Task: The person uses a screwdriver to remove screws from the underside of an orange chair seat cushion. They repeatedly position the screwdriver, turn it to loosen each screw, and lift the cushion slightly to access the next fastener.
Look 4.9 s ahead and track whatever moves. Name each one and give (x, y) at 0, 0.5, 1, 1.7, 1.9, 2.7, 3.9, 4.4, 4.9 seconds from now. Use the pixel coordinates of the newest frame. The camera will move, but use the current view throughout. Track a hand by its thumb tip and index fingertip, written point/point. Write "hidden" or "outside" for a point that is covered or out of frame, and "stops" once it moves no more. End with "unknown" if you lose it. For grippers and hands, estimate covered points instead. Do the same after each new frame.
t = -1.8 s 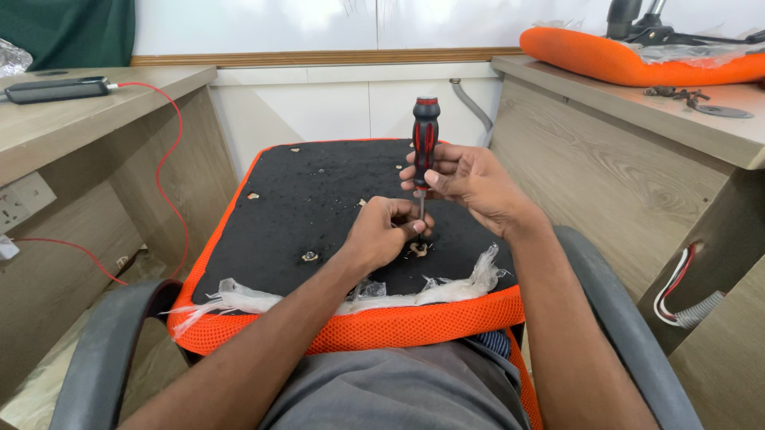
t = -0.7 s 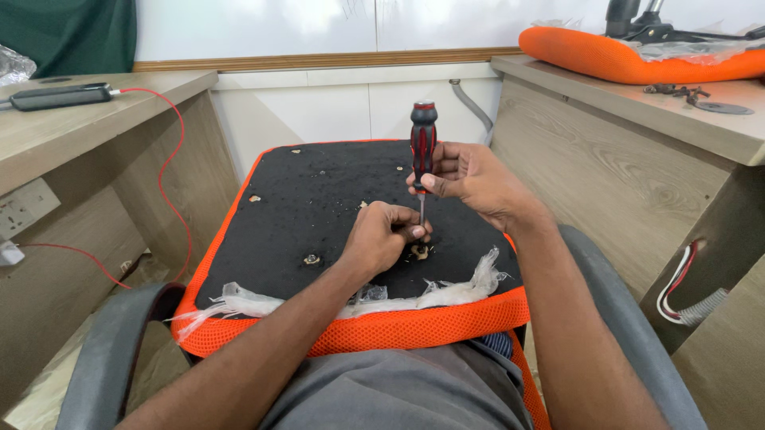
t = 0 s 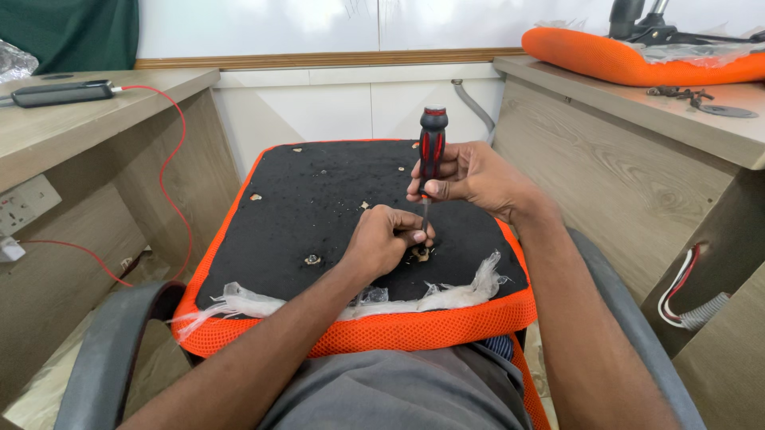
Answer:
red and black screwdriver: (429, 170) (439, 170) (437, 173) (494, 133) (552, 128) (502, 204) (500, 194) (491, 166) (471, 170)
orange seat cushion with black underside: (357, 228) (357, 228) (357, 228) (357, 228) (357, 228) (360, 228) (353, 210) (349, 209) (366, 206)
left hand: (422, 236)/(431, 234) (425, 235)/(434, 234) (423, 239)/(431, 236) (418, 235)/(432, 218) (404, 235)/(421, 217) (250, 236)/(215, 257) (229, 222)/(215, 233) (244, 230)/(239, 245) (348, 262)/(310, 298)
right hand: (425, 192)/(417, 175) (431, 197)/(415, 179) (429, 203)/(422, 193) (483, 138)/(472, 138) (539, 126)/(527, 130) (484, 196)/(492, 207) (496, 195)/(507, 204) (482, 171)/(490, 182) (459, 181)/(478, 179)

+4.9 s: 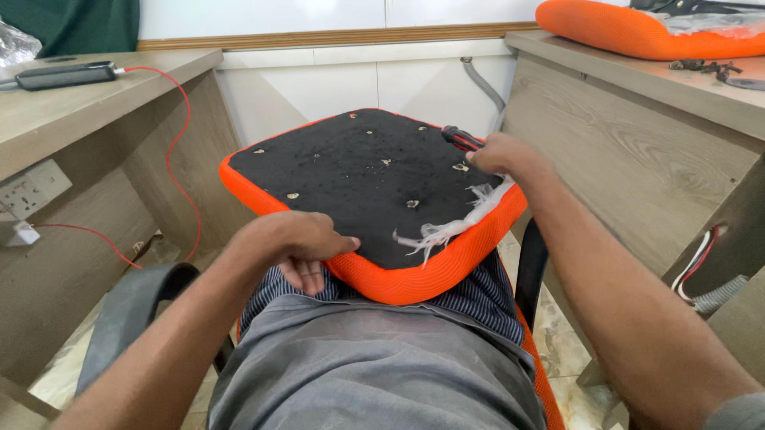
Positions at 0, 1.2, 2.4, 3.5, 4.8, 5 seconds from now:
red and black screwdriver: (482, 148) (519, 125) (493, 151) (501, 143) (372, 140) (372, 142)
orange seat cushion with black underside: (373, 183) (363, 187) (358, 198) (358, 197) stops
left hand: (355, 240)/(317, 275) (225, 192)/(216, 202) (208, 190)/(196, 205) (212, 194)/(215, 217) (330, 211)/(340, 203) (342, 225)/(353, 221)
right hand: (469, 159)/(489, 157) (503, 130)/(519, 134) (478, 153)/(491, 153) (497, 153)/(506, 156) (337, 132)/(368, 157) (336, 134)/(365, 159)

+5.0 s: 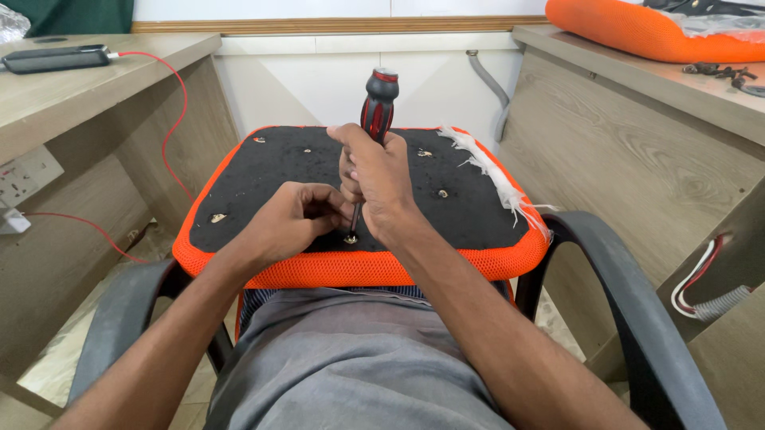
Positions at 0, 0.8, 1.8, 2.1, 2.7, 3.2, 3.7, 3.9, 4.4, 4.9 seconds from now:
red and black screwdriver: (372, 141) (367, 140) (344, 135) (346, 137) (353, 138) (352, 138) (345, 138) (350, 138) (351, 140) (356, 139)
left hand: (339, 223)/(350, 220) (355, 219)/(356, 225) (350, 215)/(357, 210) (349, 222)/(356, 217) (350, 221)/(354, 212) (352, 223)/(352, 213) stops
right hand: (334, 131)/(364, 158) (331, 129)/(357, 162) (309, 126)/(328, 145) (302, 134)/(344, 150) (337, 129)/(350, 125) (349, 129)/(336, 131) (351, 129)/(335, 130) (342, 136)/(335, 132) (353, 134)/(338, 132) (366, 127)/(342, 129)

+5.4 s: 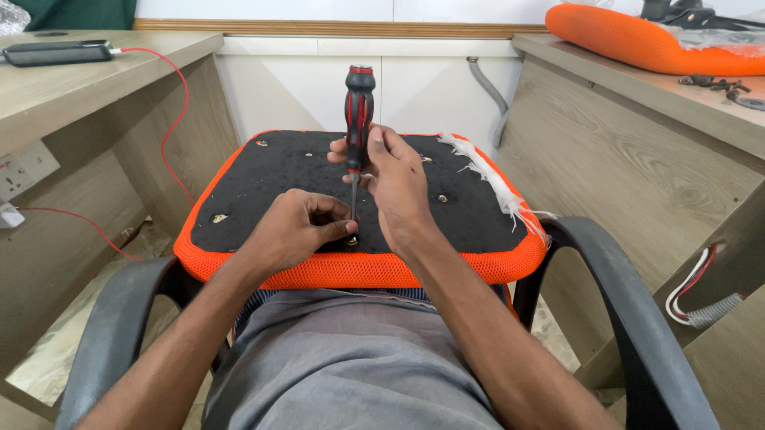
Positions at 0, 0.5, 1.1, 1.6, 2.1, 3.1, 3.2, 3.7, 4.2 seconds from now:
left hand: (353, 229)/(352, 220) (353, 229)/(350, 223) (353, 230)/(352, 224) (353, 229)/(352, 223) (347, 212)/(358, 210) (356, 204)/(366, 195) (356, 205)/(363, 197) (354, 205)/(361, 201) (360, 209)/(357, 205)
right hand: (376, 129)/(347, 133) (362, 134)/(347, 133) (359, 136)/(358, 129) (362, 135)/(346, 133) (375, 133)/(350, 128) (358, 134)/(343, 132) stops

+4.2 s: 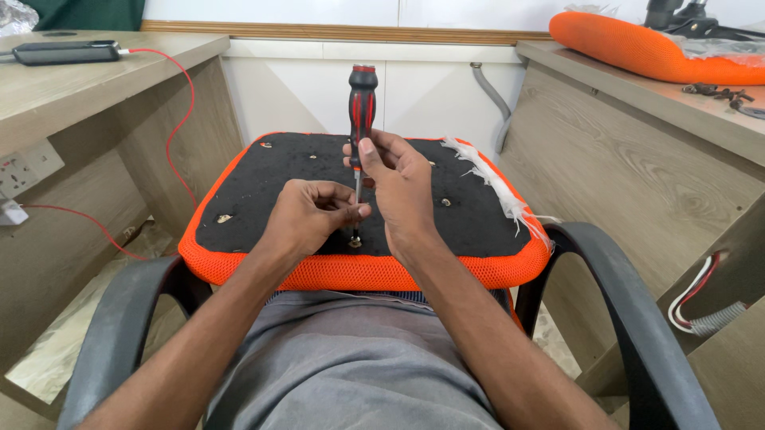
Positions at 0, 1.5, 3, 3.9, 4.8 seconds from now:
right hand: (363, 141)/(355, 134) (358, 142)/(348, 132) (343, 154)/(344, 142) (341, 154)/(341, 148) (354, 149)/(343, 146)

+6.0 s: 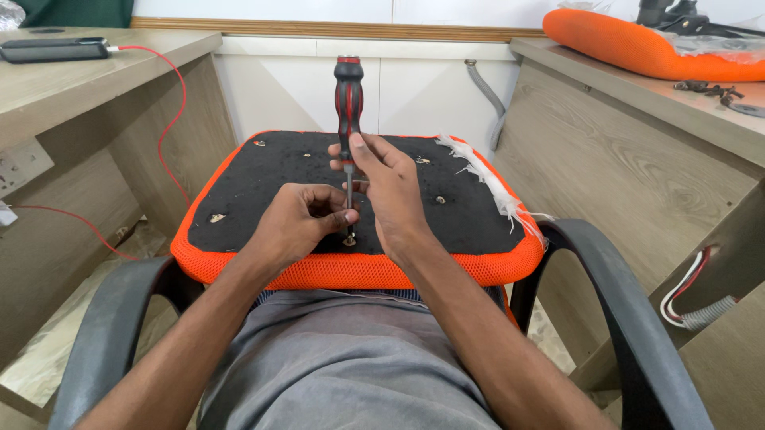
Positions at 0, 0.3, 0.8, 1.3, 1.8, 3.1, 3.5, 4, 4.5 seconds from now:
left hand: (357, 216)/(354, 219) (357, 217)/(354, 218) (358, 217)/(354, 219) (358, 216)/(354, 219) (357, 220)/(356, 218) (358, 220)/(357, 222) (359, 221)/(356, 222) (359, 222)/(356, 222) (359, 212)/(362, 200)

